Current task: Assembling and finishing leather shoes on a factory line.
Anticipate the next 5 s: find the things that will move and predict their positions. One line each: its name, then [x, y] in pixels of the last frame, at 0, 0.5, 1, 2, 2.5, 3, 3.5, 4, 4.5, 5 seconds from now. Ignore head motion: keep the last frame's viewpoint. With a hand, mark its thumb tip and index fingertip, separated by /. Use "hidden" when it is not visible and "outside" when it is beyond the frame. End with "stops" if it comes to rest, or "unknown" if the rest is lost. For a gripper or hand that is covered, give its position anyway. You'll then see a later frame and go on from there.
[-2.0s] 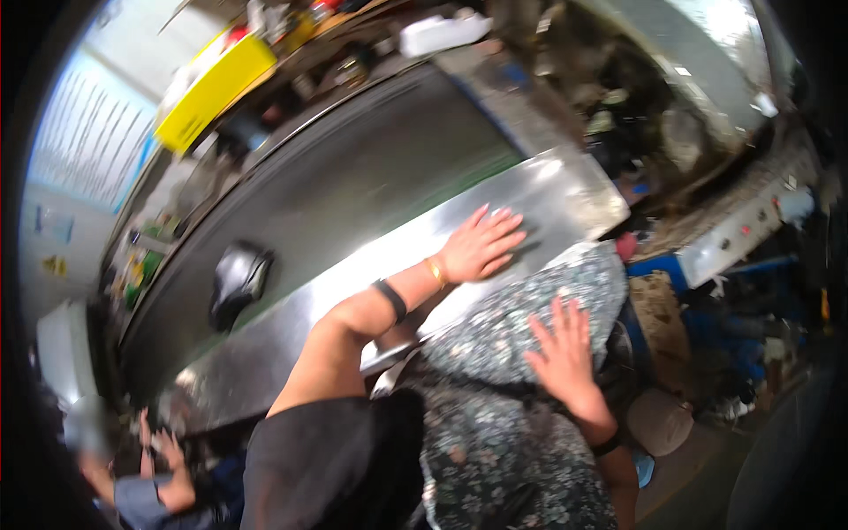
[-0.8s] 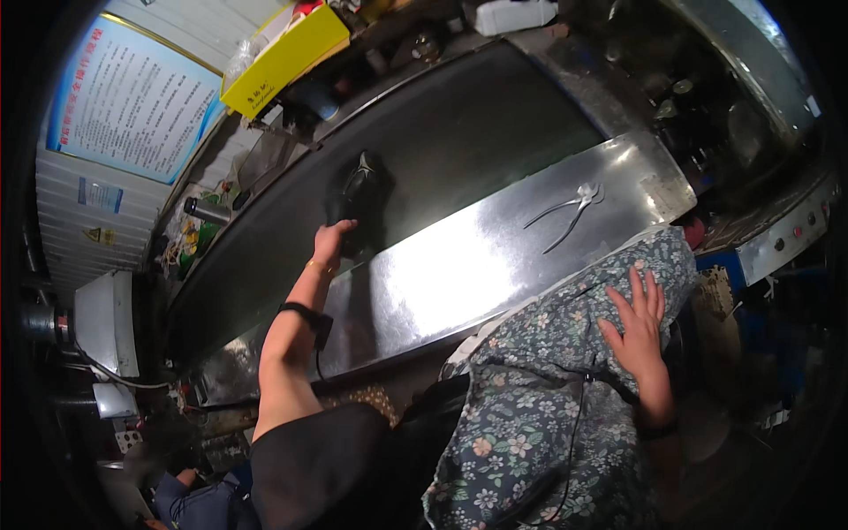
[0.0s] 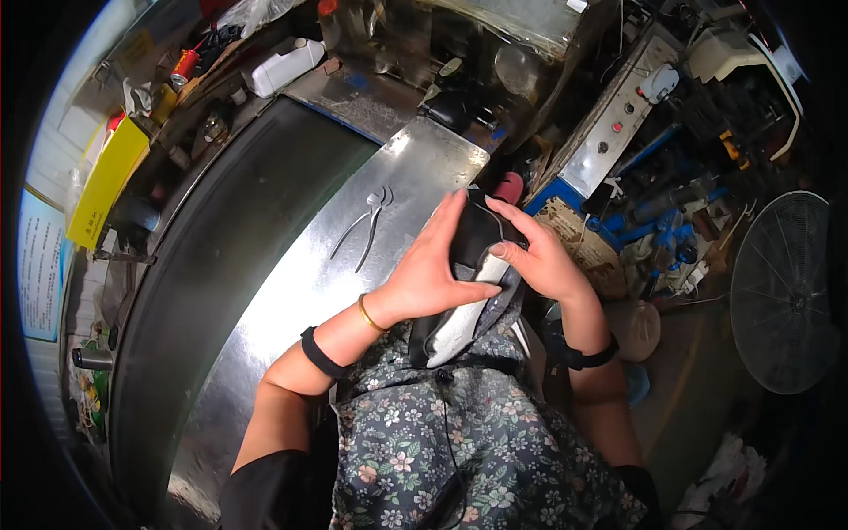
black leather shoe on a last: [464, 285] [472, 284] [480, 277] [457, 272] [465, 277] [464, 285] [474, 277] [469, 277] [535, 296] [468, 253]
left hand: [492, 291]/[459, 194] [486, 267]/[476, 202] [475, 225]/[465, 188] [434, 235]/[415, 242] [425, 285]/[413, 278] [433, 206]/[451, 203] [493, 219]/[496, 201] [495, 267]/[487, 197] [507, 375]/[542, 309] [380, 266]/[365, 235]
right hand: [489, 246]/[491, 203] [484, 249]/[488, 212] [515, 273]/[504, 262] [460, 282]/[485, 246] [466, 281]/[488, 252] [475, 296]/[503, 256] [517, 205]/[493, 199] [497, 230]/[495, 200] [552, 252]/[521, 215] [524, 230]/[505, 225]

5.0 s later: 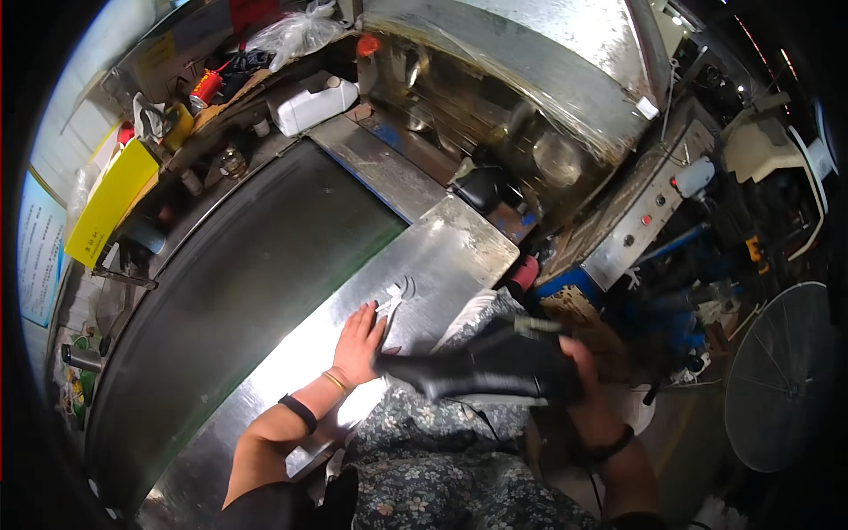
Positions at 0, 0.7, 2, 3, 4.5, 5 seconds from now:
black leather shoe on a last: [490, 367] [481, 186] [505, 179] stops
black leather shoe on a last: hidden hidden hidden outside [147, 403] [187, 391]
right hand: [549, 353]/[530, 341] [450, 198]/[469, 172] outside unknown

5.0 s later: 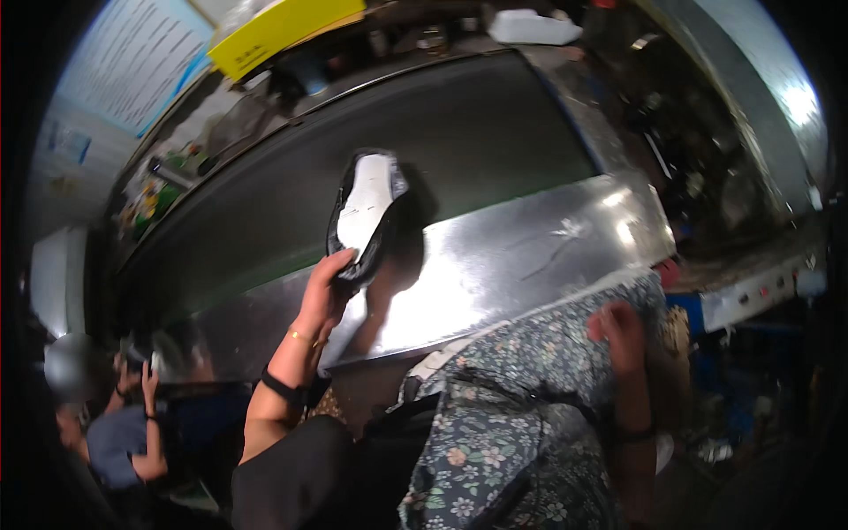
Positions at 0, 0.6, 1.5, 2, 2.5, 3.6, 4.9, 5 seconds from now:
black leather shoe on a last: [367, 216] [652, 390] [669, 387] [661, 380] [666, 380] [632, 371] stops
left hand: [351, 254]/[366, 257] [666, 302]/[660, 303] [665, 328]/[676, 290] [650, 342]/[660, 299] [648, 331]/[657, 289] [588, 326]/[595, 299] [641, 369]/[671, 301] [636, 373]/[671, 299]
right hand: [607, 309]/[603, 306] [646, 376]/[676, 341] [650, 378]/[638, 366] [644, 357]/[623, 339] [655, 352]/[634, 338] [614, 358]/[643, 335] [658, 349]/[676, 315] [650, 354]/[675, 315]

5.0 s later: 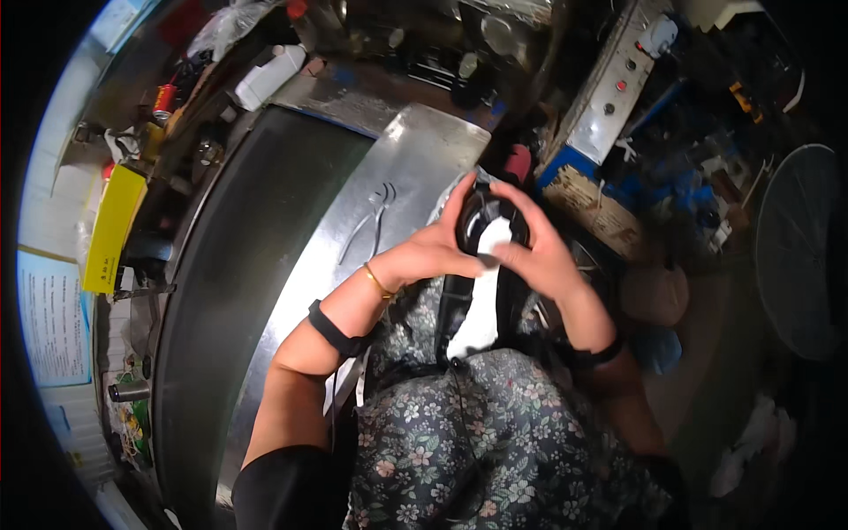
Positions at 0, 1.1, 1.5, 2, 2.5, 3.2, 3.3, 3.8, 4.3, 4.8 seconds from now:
black leather shoe on a last: [478, 274] [418, 72] [439, 85] stops
left hand: [489, 273]/[485, 183] [399, 88]/[400, 75] [367, 219]/[365, 208] [384, 257]/[353, 229] [369, 258]/[351, 231] [415, 268]/[417, 240] [413, 268]/[419, 240] [403, 260]/[401, 232] [361, 177]/[353, 178] [358, 174]/[352, 180]
right hand: [496, 245]/[496, 192] [456, 203]/[452, 198] stops

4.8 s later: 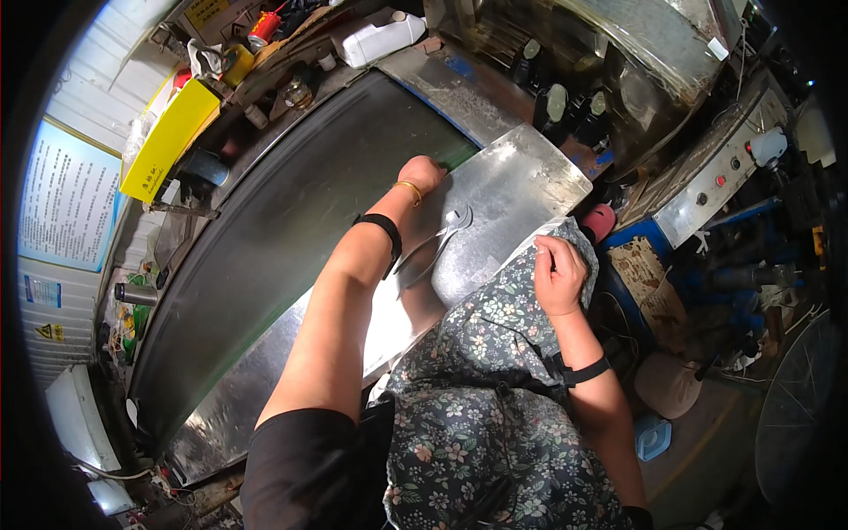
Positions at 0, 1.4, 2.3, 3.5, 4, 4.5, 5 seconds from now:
small tan scrap: hidden [377, 285] [372, 295] [377, 318] [399, 348] [495, 378] [485, 342]
left hand: [444, 171]/[436, 175] [380, 290]/[373, 275] [367, 276]/[379, 280] [379, 283]/[388, 308] [409, 299]/[405, 337] [501, 337]/[480, 368] [472, 322]/[480, 306]
right hand: [544, 248]/[541, 240] [546, 361]/[534, 353] [531, 361]/[520, 356] [503, 349]/[494, 341] [522, 337]/[517, 326] [508, 342]/[503, 332] [505, 319]/[500, 318]

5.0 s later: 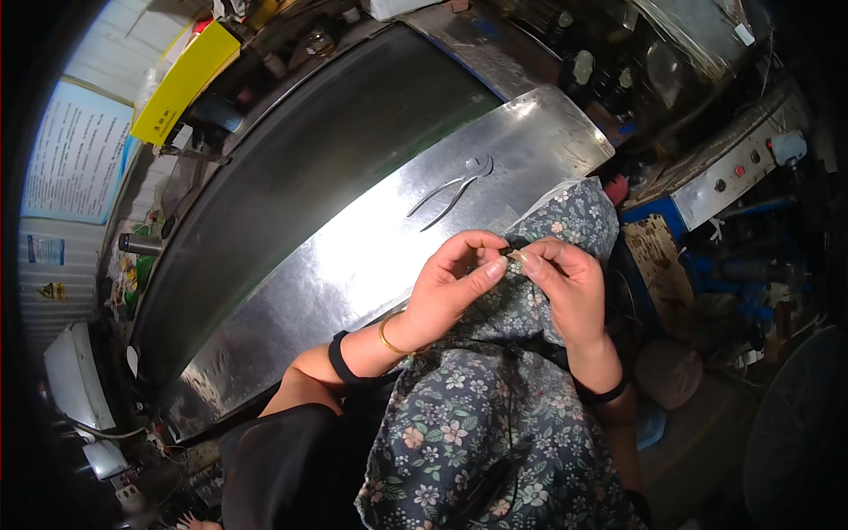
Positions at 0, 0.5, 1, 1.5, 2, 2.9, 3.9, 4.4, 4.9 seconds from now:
black leather shoe on a last: hidden hidden hidden [201, 287] [201, 287] [204, 274] [562, 287] [566, 295] [572, 291]
small tan scrap: [514, 258] [453, 161] [440, 143] stops
left hand: [490, 260]/[499, 246] [445, 160]/[447, 162] [437, 142]/[429, 144] [444, 158]/[444, 151] [348, 172]/[339, 164] [227, 258]/[205, 274] [508, 340]/[529, 227] [601, 256]/[620, 200] [600, 246]/[600, 199]
right hand: [525, 260]/[520, 259] [537, 219]/[540, 206] [532, 218]/[532, 212] [532, 222]/[531, 217] [525, 225]/[523, 219] [541, 226]/[539, 218] [620, 221]/[627, 187] [606, 285]/[607, 263] [586, 277]/[602, 262]

